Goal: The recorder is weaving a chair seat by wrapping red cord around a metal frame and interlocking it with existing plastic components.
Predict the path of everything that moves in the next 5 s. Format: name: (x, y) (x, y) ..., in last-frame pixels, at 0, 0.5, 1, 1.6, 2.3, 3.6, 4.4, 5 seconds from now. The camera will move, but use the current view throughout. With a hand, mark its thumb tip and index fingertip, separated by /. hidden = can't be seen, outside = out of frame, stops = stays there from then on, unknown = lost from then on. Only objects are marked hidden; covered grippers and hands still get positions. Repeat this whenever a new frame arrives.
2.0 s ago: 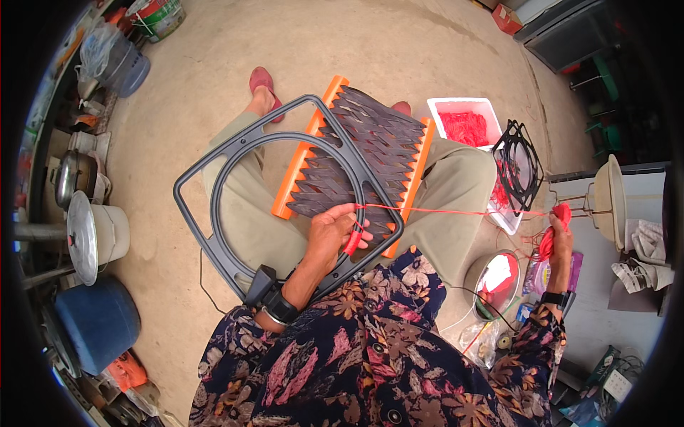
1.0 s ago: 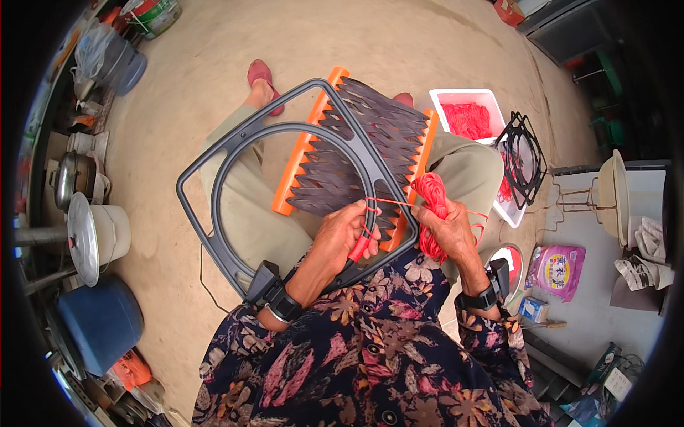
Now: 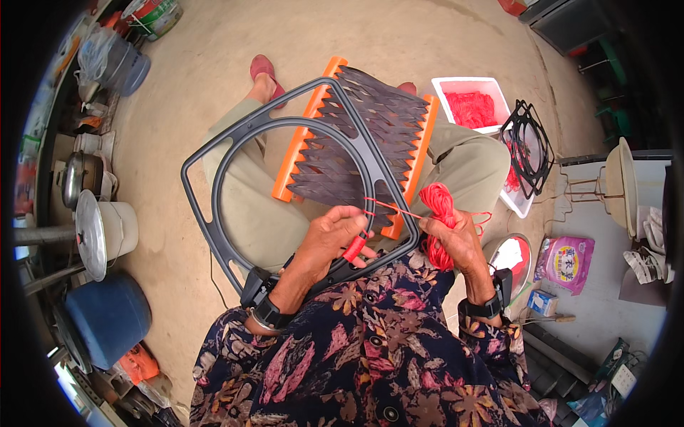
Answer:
bundle of red cord: (439, 222) (438, 227) (435, 239) (441, 240) (444, 240) (458, 203) (462, 215) (461, 216)
left hand: (357, 210)/(363, 215) (357, 231)/(360, 238) (351, 223)/(357, 228) (359, 231)/(368, 242) (353, 214)/(367, 238) (363, 216)/(377, 224) (366, 218)/(377, 228) (371, 219)/(380, 219)
right hand: (425, 221)/(426, 226) (424, 229)/(424, 231) (422, 239)/(421, 241) (428, 237)/(429, 241) (431, 236)/(434, 243) (456, 186)/(456, 192) (458, 206)/(460, 210) (456, 204)/(461, 212)

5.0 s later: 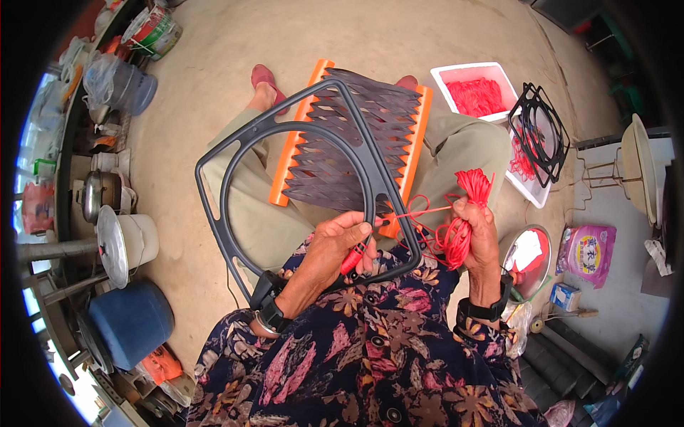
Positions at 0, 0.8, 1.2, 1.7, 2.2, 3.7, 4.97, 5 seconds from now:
dark gray square frame with inner ring: (299, 199) (296, 195) (296, 197) (293, 202) (309, 182) (307, 185) (313, 189) (312, 190)
bundle of red cord: (465, 215) (471, 216) (470, 215) (415, 213) (446, 165) (484, 205) (485, 230) (484, 230)
left hand: (367, 223)/(378, 223) (379, 229)/(383, 228) (371, 235)/(381, 244) (364, 232)/(379, 245) (390, 191)/(414, 206) (387, 193)/(412, 198) (387, 218)/(400, 235) (386, 220)/(399, 234)
right hand: (458, 203)/(464, 211) (466, 204)/(468, 205) (462, 203)/(461, 202) (393, 219)/(399, 215) (430, 171)/(429, 175) (463, 212)/(468, 218) (469, 227)/(471, 238) (469, 228)/(471, 239)

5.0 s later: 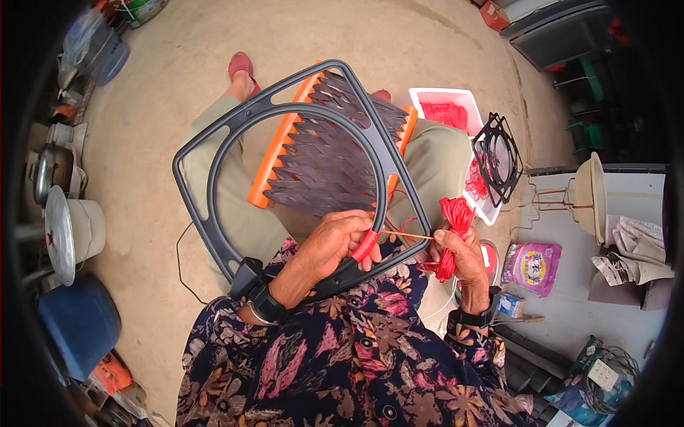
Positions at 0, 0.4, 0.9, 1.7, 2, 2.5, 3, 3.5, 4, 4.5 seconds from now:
dark gray square frame with inner ring: (296, 186) (295, 181) (292, 193) (285, 190) (291, 172) (290, 150) (275, 169) (279, 175) (276, 174) (262, 183)
bundle of red cord: (453, 235) (450, 238) (443, 246) (443, 260) (465, 195) (372, 143) (342, 162) (342, 162) (342, 162) (350, 162)
left hand: (368, 221)/(378, 234) (365, 219)/(366, 228) (366, 234)/(358, 232) (356, 236)/(347, 236) (363, 223)/(353, 221) (356, 218)/(348, 207) (346, 214)/(337, 213) (351, 219)/(343, 217) (353, 215)/(343, 213) (342, 208)/(333, 207)
right hand: (440, 233)/(440, 242) (436, 239)/(437, 247) (428, 252)/(433, 258) (428, 269)/(427, 258) (469, 222)/(471, 193) (354, 178)/(355, 178) (407, 194)/(408, 201) (454, 191)/(449, 169) (216, 184)/(254, 144) (364, 202)/(362, 200)

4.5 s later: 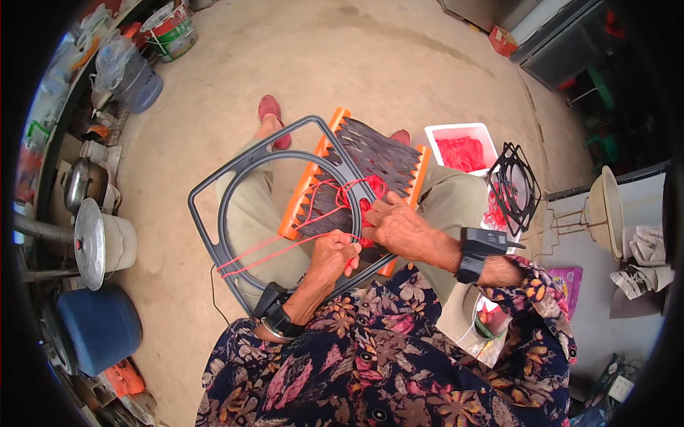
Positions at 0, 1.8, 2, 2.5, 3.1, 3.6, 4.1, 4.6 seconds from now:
bundle of red cord: (368, 203) (526, 290) (517, 280) (426, 281) (457, 234) (398, 214) (357, 186) (332, 203)
left hand: (360, 244)/(352, 243) (352, 241)/(346, 243) (355, 238)/(349, 241) (355, 241)/(351, 243) (358, 249)/(353, 248) (365, 249)/(357, 249) (371, 254)/(369, 248) (356, 238)/(349, 240)
right hand: (380, 239)/(379, 237) (535, 271)/(532, 276) (515, 269)/(518, 271) (415, 275)/(414, 273) (451, 234)/(457, 216) (401, 224)/(404, 200) (358, 231)/(355, 227) (373, 230)/(375, 225)

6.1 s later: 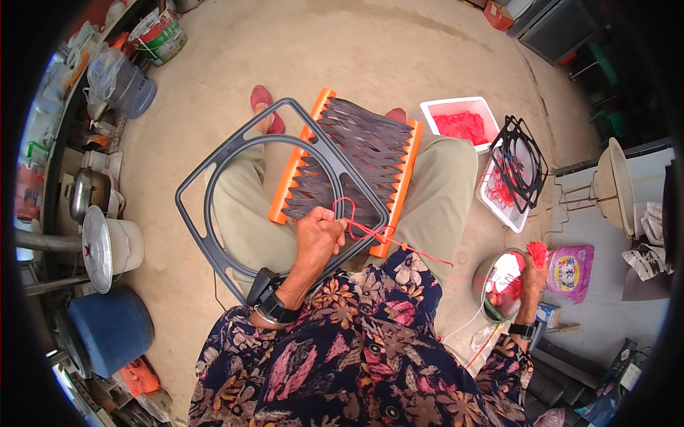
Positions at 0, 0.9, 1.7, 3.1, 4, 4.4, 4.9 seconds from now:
dark gray square frame with inner ring: (276, 207) (280, 204) (286, 200) (306, 164) (267, 137) (282, 155) (300, 192)
bundle of red cord: (530, 264) (417, 239) (424, 242) (447, 229) (401, 214) (463, 202) (460, 177)
left hand: (344, 222)/(337, 222) (345, 220)/(337, 220) (363, 234)/(354, 233) (382, 216)/(374, 216) (372, 198)/(369, 194) (386, 213)/(378, 208) (376, 242)/(368, 244)
right hand: (529, 256)/(531, 253) (398, 235)/(400, 231) (405, 242)/(405, 245) (448, 252)/(446, 215) (397, 207)/(403, 182) (499, 197)/(485, 175) (468, 163)/(470, 155)

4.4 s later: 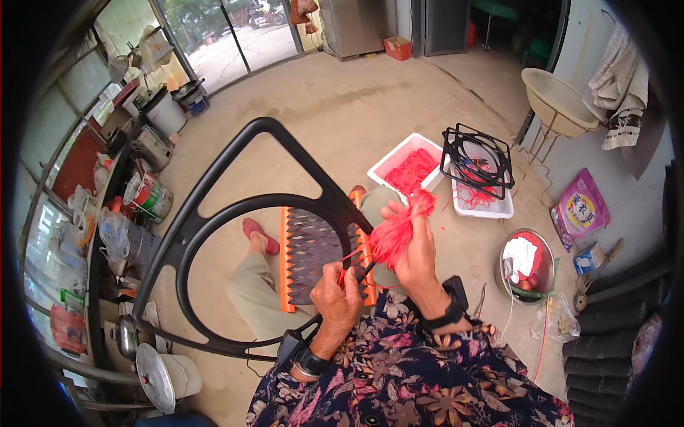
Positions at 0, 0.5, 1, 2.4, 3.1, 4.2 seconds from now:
dark gray square frame with inner ring: (263, 262) (291, 282) (291, 310) (286, 303) (280, 305) (290, 303)
bundle of red cord: (398, 231) (397, 213) (343, 229) (607, 240) (416, 280) (536, 196)
left hand: (350, 269)/(341, 268) (362, 294)/(356, 298) (348, 300)/(342, 304) (336, 294)/(332, 297) (324, 293)/(323, 296) (340, 293)/(341, 296)
right hand: (420, 209)/(405, 201) (393, 200)/(397, 192) (356, 247)/(362, 225) (597, 220)/(597, 227) (415, 282)/(414, 282) (533, 178)/(530, 185)

